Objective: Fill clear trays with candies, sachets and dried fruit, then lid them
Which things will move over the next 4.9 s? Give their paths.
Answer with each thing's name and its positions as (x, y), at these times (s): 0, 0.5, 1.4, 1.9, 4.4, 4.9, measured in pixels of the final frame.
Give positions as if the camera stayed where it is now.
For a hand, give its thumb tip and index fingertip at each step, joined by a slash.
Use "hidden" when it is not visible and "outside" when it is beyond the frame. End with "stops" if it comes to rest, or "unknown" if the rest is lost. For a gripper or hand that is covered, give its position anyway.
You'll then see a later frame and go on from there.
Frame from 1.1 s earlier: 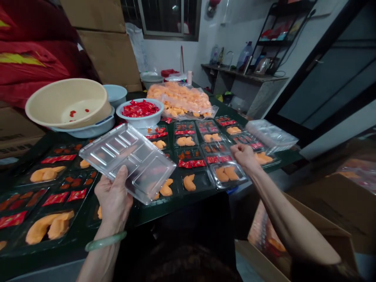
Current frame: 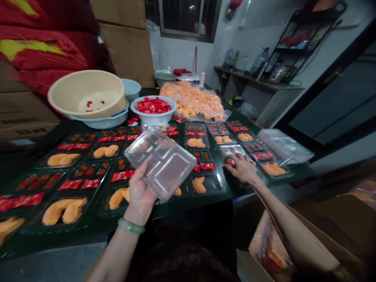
stack of clear plastic lids: (160, 162) (155, 167) (149, 161) (129, 171) hidden (161, 215)
left hand: (149, 161)/(154, 160) (129, 167)/(153, 158) (128, 165)/(140, 162) (116, 170)/(115, 167) unknown
right hand: (229, 163)/(232, 155) (149, 187)/(159, 184) (140, 183)/(140, 187) (215, 162)/(224, 167) (217, 182)/(224, 183) (191, 173)/(180, 174)

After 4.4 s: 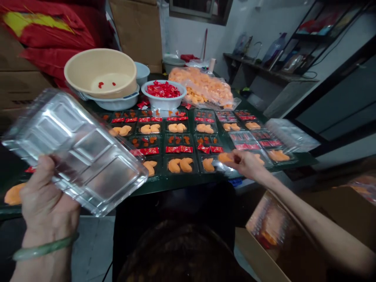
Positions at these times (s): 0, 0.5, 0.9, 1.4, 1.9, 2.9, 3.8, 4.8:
stack of clear plastic lids: hidden (178, 182) (167, 174) (191, 179) (154, 163) (153, 166) (178, 158) (184, 157)
clear plastic lid: hidden hidden hidden hidden (210, 152) (212, 156) (218, 154) (220, 154)
right hand: (225, 161)/(231, 162) (205, 147)/(193, 150) (199, 159)/(198, 148) (211, 146)/(206, 153) (220, 140)/(222, 144) (202, 159)/(204, 146) (213, 152)/(216, 142) (162, 158)/(173, 159)

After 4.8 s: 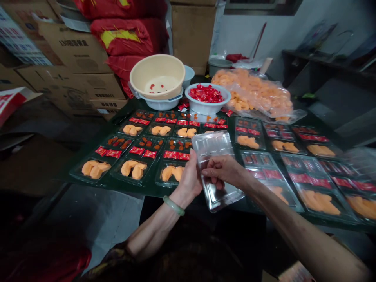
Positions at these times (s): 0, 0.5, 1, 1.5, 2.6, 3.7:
stack of clear plastic lids: (217, 170) (212, 161) (210, 163) (193, 154) (186, 160) (186, 160)
clear plastic lid: hidden hidden hidden hidden (227, 118) (221, 128)
left hand: (191, 149)/(215, 166) (195, 148)/(207, 149) (185, 148)/(208, 158) (174, 140)/(173, 136) (217, 113)/(216, 110) (217, 122)/(216, 122)
right hand: (199, 172)/(210, 175) (204, 171)/(203, 172) (194, 168)/(198, 170) (188, 151)/(190, 154) (239, 118)/(242, 116) (220, 126)/(223, 121)

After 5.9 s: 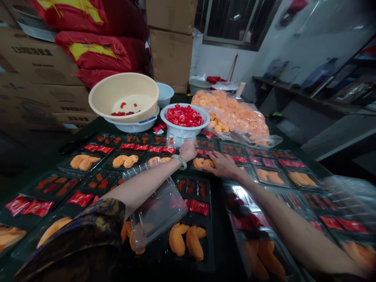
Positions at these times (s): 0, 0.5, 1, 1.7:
stack of clear plastic lids: (154, 205) (159, 195) (162, 185) (129, 210)
left hand: (198, 148)/(196, 145) (153, 162)/(156, 157) (129, 196)/(127, 178) (31, 233)/(110, 209)
right hand: (204, 167)/(208, 153) (187, 171)/(192, 170) (172, 172)/(171, 173) (59, 252)/(87, 237)

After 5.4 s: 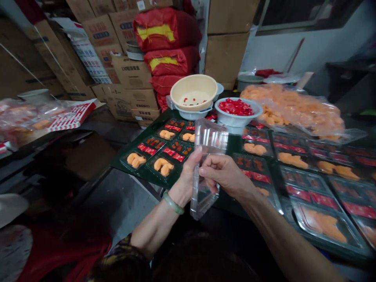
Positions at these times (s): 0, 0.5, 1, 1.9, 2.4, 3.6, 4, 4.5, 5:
stack of clear plastic lids: (209, 167) (206, 164) (202, 160) (158, 143) (154, 143) (184, 152) (185, 160) (167, 143) (147, 138)
clear plastic lid: hidden hidden hidden (211, 132) (217, 135) (224, 138) stops
clear plastic lid: hidden hidden hidden hidden hidden hidden hidden (177, 137) (202, 167)
right hand: (197, 168)/(206, 176) (196, 165)/(205, 173) (198, 167)/(204, 173) (222, 131)/(227, 132) (226, 128)/(230, 127) (171, 151)/(184, 156) (175, 156)/(184, 162) (185, 146)/(190, 149) (216, 167)/(224, 167)

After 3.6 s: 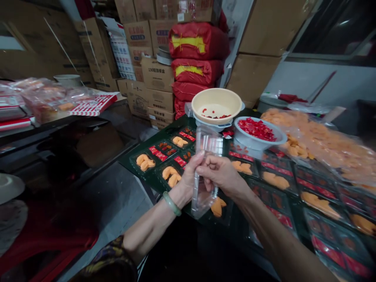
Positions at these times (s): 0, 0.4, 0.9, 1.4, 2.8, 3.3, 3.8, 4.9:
stack of clear plastic lids: (206, 172) (206, 183) (191, 160) (168, 147) (148, 144) (138, 151) (128, 159) (170, 174)
clear plastic lid: hidden hidden (213, 164) (216, 189) (229, 193) (230, 198) stops
filled clear snack tray: (219, 196) (219, 196) (219, 196) (219, 196) (229, 196) (230, 200) stops
filled clear snack tray: (177, 168) (177, 168) (177, 168) (177, 168) (177, 168) (179, 170) (188, 178) hidden
left hand: (201, 152)/(208, 176) (190, 156)/(207, 191) (196, 152)/(198, 149) (174, 138)/(173, 138) (149, 142)/(166, 127) unknown
right hand: (194, 170)/(205, 177) (197, 176)/(204, 184) (214, 170)/(219, 176) (231, 192)/(241, 195) (206, 217)/(208, 189) (188, 199)/(187, 182) (196, 193)/(193, 186) (160, 179)/(170, 187)

